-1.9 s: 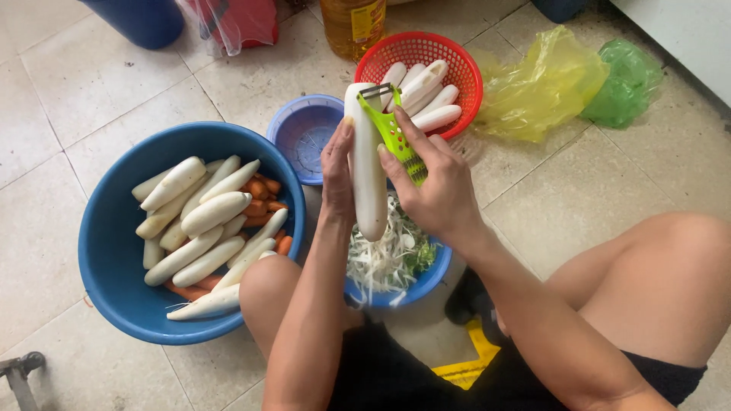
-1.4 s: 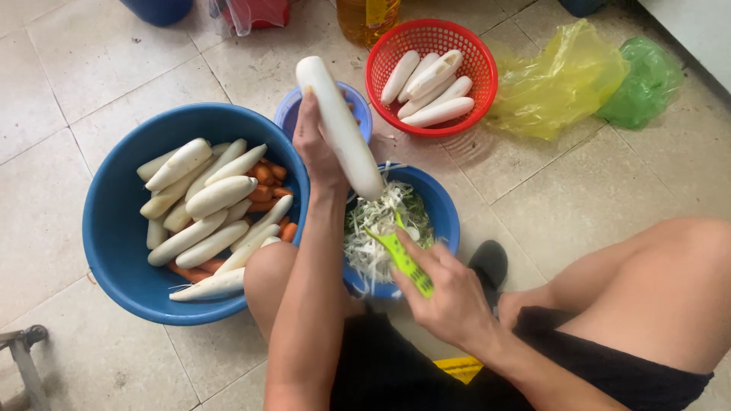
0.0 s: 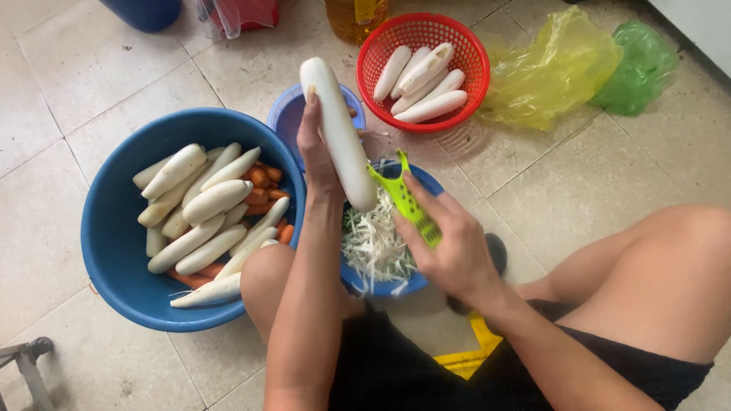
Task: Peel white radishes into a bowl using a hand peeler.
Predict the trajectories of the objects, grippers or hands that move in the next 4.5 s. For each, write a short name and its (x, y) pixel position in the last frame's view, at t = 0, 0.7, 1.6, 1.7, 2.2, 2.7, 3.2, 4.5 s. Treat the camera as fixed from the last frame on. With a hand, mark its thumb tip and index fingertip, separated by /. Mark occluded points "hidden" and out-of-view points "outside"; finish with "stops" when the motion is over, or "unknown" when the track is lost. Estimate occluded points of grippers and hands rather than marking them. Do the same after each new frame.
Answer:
green hand peeler: (404, 200) (384, 190) (392, 125) (383, 152) (390, 193) (392, 126) (414, 248) (403, 186)
long slender white radish: (338, 135) (348, 138) (366, 160) (359, 152) (346, 140) (371, 163) (320, 131) (353, 152)
left hand: (309, 97)/(341, 95) (326, 107)/(347, 99) (346, 119)/(369, 116) (336, 112)/(358, 108) (317, 100)/(349, 103) (347, 119)/(372, 102) (275, 95)/(318, 96) (323, 106)/(356, 105)
right hand: (400, 223)/(407, 175) (383, 217)/(391, 167) (380, 149)/(395, 99) (378, 182)/(387, 131) (387, 215)/(395, 165) (383, 150)/(398, 100) (405, 264)/(410, 218) (396, 209)/(405, 161)

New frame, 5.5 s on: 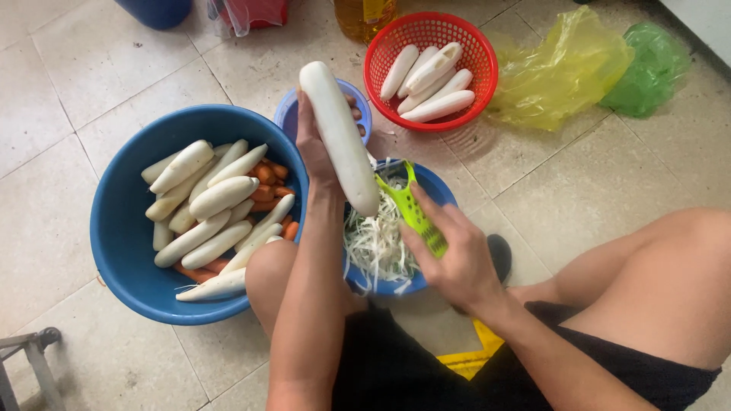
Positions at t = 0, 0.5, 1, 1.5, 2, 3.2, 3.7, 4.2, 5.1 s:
green hand peeler: (411, 211) (389, 149) (463, 212) (505, 152) (471, 146) (456, 195) (453, 201) (450, 206) (422, 109)
long slender white radish: (339, 138) (361, 154) (352, 150) (404, 140) (438, 78) stops
thick white radish: (224, 196) (224, 196) (224, 196) (224, 196) (224, 196) (224, 196) (265, 197) (257, 142) (391, 143)
left hand: (299, 94)/(344, 92) (330, 102)/(365, 95) (320, 109)/(356, 116) (414, 124)/(416, 131) (373, 114)/(359, 129) (237, 187)/(232, 168) (258, 215)/(237, 199) (216, 135)/(224, 124) (379, 113)/(410, 93)
right hand: (405, 231)/(413, 183) (382, 181)/(395, 129) (458, 227)/(465, 193) (503, 161)/(507, 142) (469, 152)/(473, 139) (453, 209)/(458, 187) unknown

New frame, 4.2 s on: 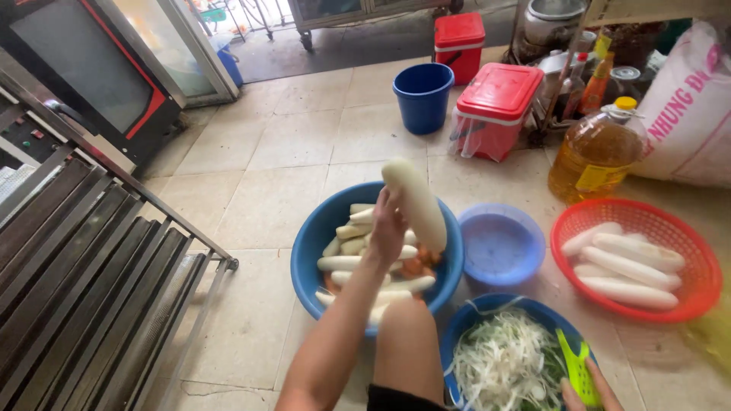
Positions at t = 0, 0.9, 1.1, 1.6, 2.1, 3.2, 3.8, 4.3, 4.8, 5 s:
green hand peeler: (577, 371) (602, 255) (592, 265) (569, 295) (574, 263) (536, 322) (591, 249) (532, 352) (593, 250) (595, 250)
thick white radish: (415, 205) (549, 265) (551, 261) (531, 237) (538, 251) (527, 228) (542, 255) (516, 220) (542, 256) (541, 255)
left hand: (397, 189)/(405, 183) (549, 237)/(589, 233) (553, 229)/(595, 213) (517, 203)/(548, 204) (534, 222)/(560, 207) (521, 204)/(541, 193) (538, 229)/(562, 219) (507, 194)/(532, 195) (539, 230)/(562, 214) (540, 232)/(559, 212)
right hand: (566, 385)/(589, 362) (584, 269)/(619, 241) (572, 280)/(610, 248) (553, 309)/(586, 275) (558, 281)/(594, 247) (519, 338)/(549, 302) (570, 263)/(610, 231) (519, 364)/(547, 329) (574, 262)/(613, 233) (576, 264)/(615, 235)

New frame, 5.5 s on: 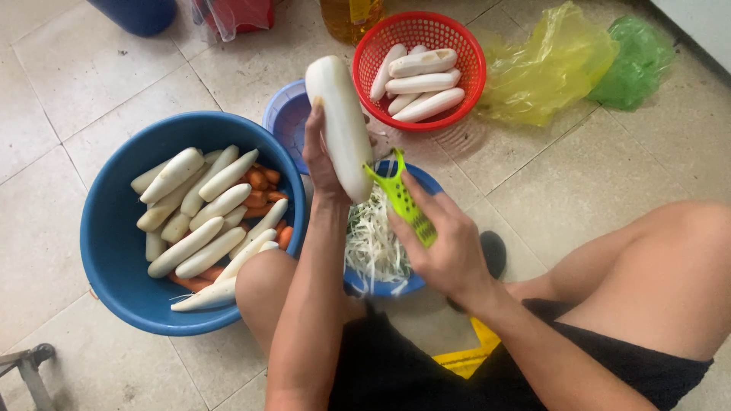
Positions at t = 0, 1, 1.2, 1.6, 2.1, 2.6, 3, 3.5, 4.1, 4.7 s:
green hand peeler: (401, 199) (403, 214) (397, 147) (403, 128) (406, 195) (403, 126) (399, 248) (404, 126) (398, 244) (411, 127)
thick white radish: (339, 129) (340, 125) (364, 147) (371, 154) (343, 132) (373, 155) (326, 129) (372, 153) (329, 125) (376, 157)
left hand: (311, 109)/(347, 95) (309, 112)/(344, 94) (338, 124)/(372, 107) (354, 132)/(370, 104) (310, 109)/(345, 95) (351, 129)/(371, 101) (292, 108)/(329, 89) (352, 128)/(376, 106) (300, 106)/(339, 94) (357, 133)/(380, 113)
right hand: (394, 219)/(407, 171) (397, 236)/(406, 189) (389, 169)/(405, 119) (393, 151)/(409, 101) (398, 219)/(409, 170) (392, 148)/(408, 97) (392, 270)/(398, 227) (394, 149)/(410, 99) (393, 265)/(399, 218) (401, 148)/(417, 97)

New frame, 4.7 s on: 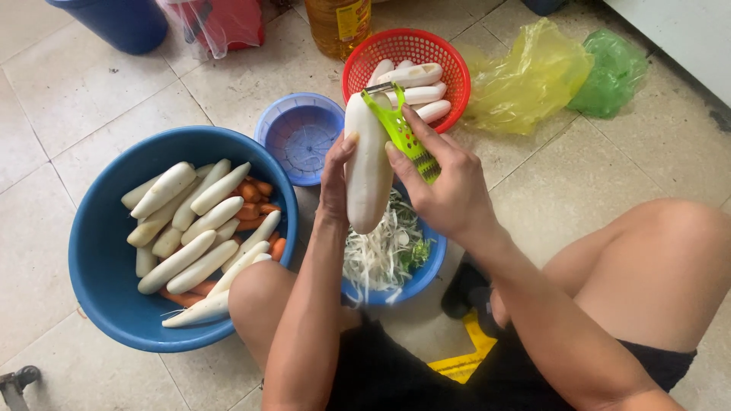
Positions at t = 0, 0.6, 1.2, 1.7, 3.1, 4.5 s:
green hand peeler: (401, 132) (396, 210) (394, 129) (396, 216) (390, 199) (406, 242)
thick white radish: (368, 162) (331, 136) (362, 160) (325, 137) (350, 162) (330, 150)
left hand: (349, 139)/(371, 119) (300, 115)/(332, 102) (342, 137)/(365, 117) (292, 118)/(329, 107) (315, 136)/(348, 120) (291, 128)/(325, 118)
right hand: (391, 152)/(405, 103) (391, 234)/(399, 186) (385, 148)/(397, 97) (391, 237)/(398, 191) (385, 219)/(390, 173) (401, 261)/(404, 222)

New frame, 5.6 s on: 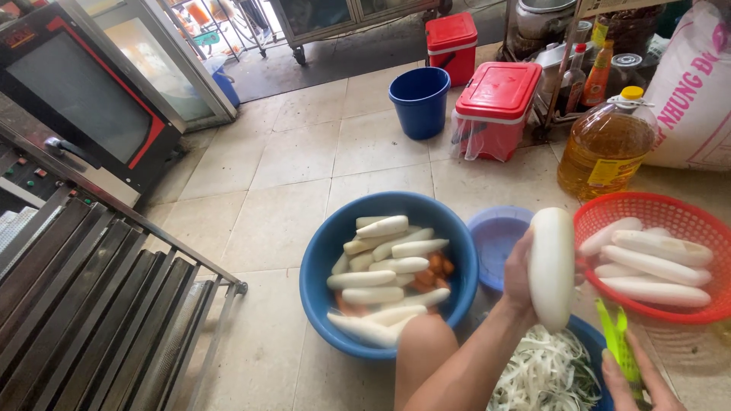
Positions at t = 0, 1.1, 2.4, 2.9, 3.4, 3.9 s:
green hand peeler: (620, 346) (609, 325) (573, 384) (640, 279) (577, 381) (638, 283)
thick white radish: (552, 268) (560, 275) (550, 247) (583, 277) (558, 248) (578, 282)
left hand: (527, 232)/(566, 244) (545, 239)/(584, 257) (531, 217)/(567, 218) (564, 243)/(598, 237) (540, 217)/(576, 218) (562, 250)/(594, 240)
right hand: (606, 364)/(627, 340) (615, 349)/(618, 325) (562, 402)/(585, 361) (619, 295)/(661, 258) (565, 403)/(593, 359) (616, 299)/(658, 261)

